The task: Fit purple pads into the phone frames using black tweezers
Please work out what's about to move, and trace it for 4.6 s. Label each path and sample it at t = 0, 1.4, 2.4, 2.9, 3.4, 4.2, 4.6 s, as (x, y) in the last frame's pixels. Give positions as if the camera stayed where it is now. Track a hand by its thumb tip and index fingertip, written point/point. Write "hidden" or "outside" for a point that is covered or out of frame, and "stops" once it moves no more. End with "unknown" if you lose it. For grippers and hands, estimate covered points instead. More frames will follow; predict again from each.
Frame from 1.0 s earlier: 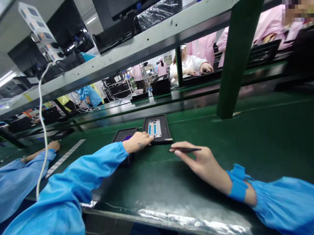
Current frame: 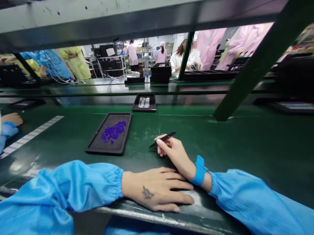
black tweezers: (163, 139) (163, 152) (162, 154) (162, 154) (163, 152) (165, 145) (165, 146)
left hand: (181, 215)/(190, 202) (183, 215)/(198, 208) (183, 216)/(196, 206) (183, 220)/(195, 206) (186, 218)/(198, 206) (184, 206)/(194, 200) (184, 208)/(195, 200)
right hand: (157, 138)/(156, 142) (156, 152)/(158, 155) (157, 154)/(159, 157) (157, 155)/(157, 158) (157, 153)/(153, 151) (158, 143)/(158, 149) (158, 144)/(158, 150)

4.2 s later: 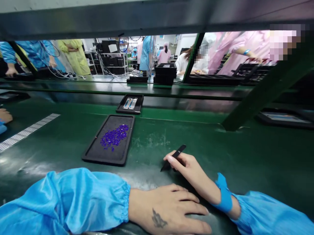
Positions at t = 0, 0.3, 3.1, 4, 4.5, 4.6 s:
black tweezers: (173, 157) (173, 158) (182, 139) (212, 128) (191, 134) (179, 137)
left hand: outside/(207, 228) outside/(208, 229) (184, 208)/(192, 204) (166, 172)/(162, 169) (165, 176)/(164, 172) (167, 180)/(166, 175)
right hand: (166, 155)/(164, 161) (166, 157)/(164, 162) (174, 141)/(173, 145) (204, 129)/(206, 127) (182, 133)/(181, 134) (171, 135)/(168, 135)

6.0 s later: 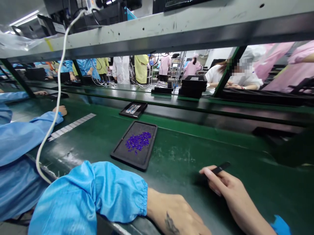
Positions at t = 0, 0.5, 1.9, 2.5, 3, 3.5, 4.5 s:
black tweezers: (214, 172) (211, 174) (210, 176) (211, 175) (214, 178) (212, 175) (212, 174)
right hand: (202, 167)/(201, 175) (201, 169)/(198, 173) (200, 170)/(196, 173) (203, 170)/(195, 168) (203, 171)/(200, 178) stops

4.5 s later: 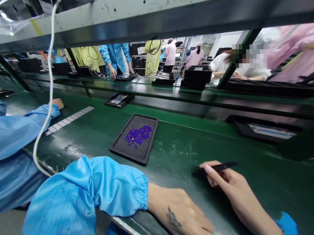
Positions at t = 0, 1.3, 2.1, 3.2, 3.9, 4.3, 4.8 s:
black tweezers: (216, 168) (215, 172) (215, 172) (219, 171) (197, 183) (197, 181) (196, 179)
right hand: (203, 164)/(202, 170) (203, 165)/(202, 173) (204, 166)/(202, 173) (208, 165)/(198, 158) (191, 191)/(179, 170) (192, 188)/(179, 169) (191, 187)/(179, 169)

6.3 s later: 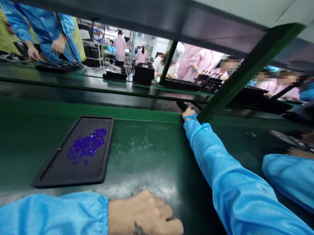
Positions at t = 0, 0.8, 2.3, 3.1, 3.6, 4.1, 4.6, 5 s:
black tweezers: hidden (171, 114) (173, 147) hidden hidden (164, 154) (184, 155) (171, 155)
black phone tray: (189, 107) (172, 107) (150, 205) stops
silver phone frame with yellow tab: (191, 106) (172, 105) (147, 183) (150, 197) stops
small purple pad: hidden hidden hidden hidden hidden (71, 152) (145, 166) (140, 163)
left hand: (167, 230)/(167, 228) (168, 231)/(168, 225) (142, 222)/(148, 218) (65, 148)/(66, 150) (70, 153)/(68, 156) (70, 154)/(68, 160) (149, 167)/(147, 169) (145, 161)/(141, 166)
right hand: (181, 110)/(185, 108) (166, 115)/(166, 111) (158, 149)/(151, 140) unknown

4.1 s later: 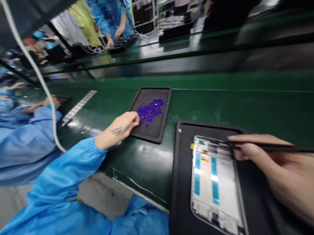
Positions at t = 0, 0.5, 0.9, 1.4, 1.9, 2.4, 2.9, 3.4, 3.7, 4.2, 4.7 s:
black tweezers: (267, 147) outside (305, 154) (293, 154) (273, 137) (266, 139) (311, 128) (246, 130) (246, 131) (246, 136) (247, 141)
silver phone frame with yellow tab: (217, 184) (217, 184) (217, 184) (217, 184) (217, 184) (217, 184) (217, 184) (224, 190) (232, 194) (243, 203) (243, 202)
small purple pad: (139, 120) (224, 153) (215, 146) (213, 145) (215, 146) (213, 149) (231, 134) (205, 141) (206, 141) (205, 144) (204, 143)
left hand: (138, 122)/(137, 125) (235, 156)/(226, 156) (226, 145)/(214, 150) (223, 142)/(212, 148) (221, 138)/(219, 149) (229, 148)/(214, 156) (248, 190)/(220, 175) outside/(221, 215) outside/(224, 223) outside outside/(225, 231)
right hand: (243, 141)/(239, 152) (282, 144)/(269, 138) (256, 149)/(244, 143) (244, 148)/(234, 143) (248, 133)/(240, 135) (239, 138)/(231, 139) (259, 125)/(253, 126) (221, 131)/(220, 135) (222, 133)/(221, 136) (221, 137)/(220, 142) (221, 141)/(217, 139)

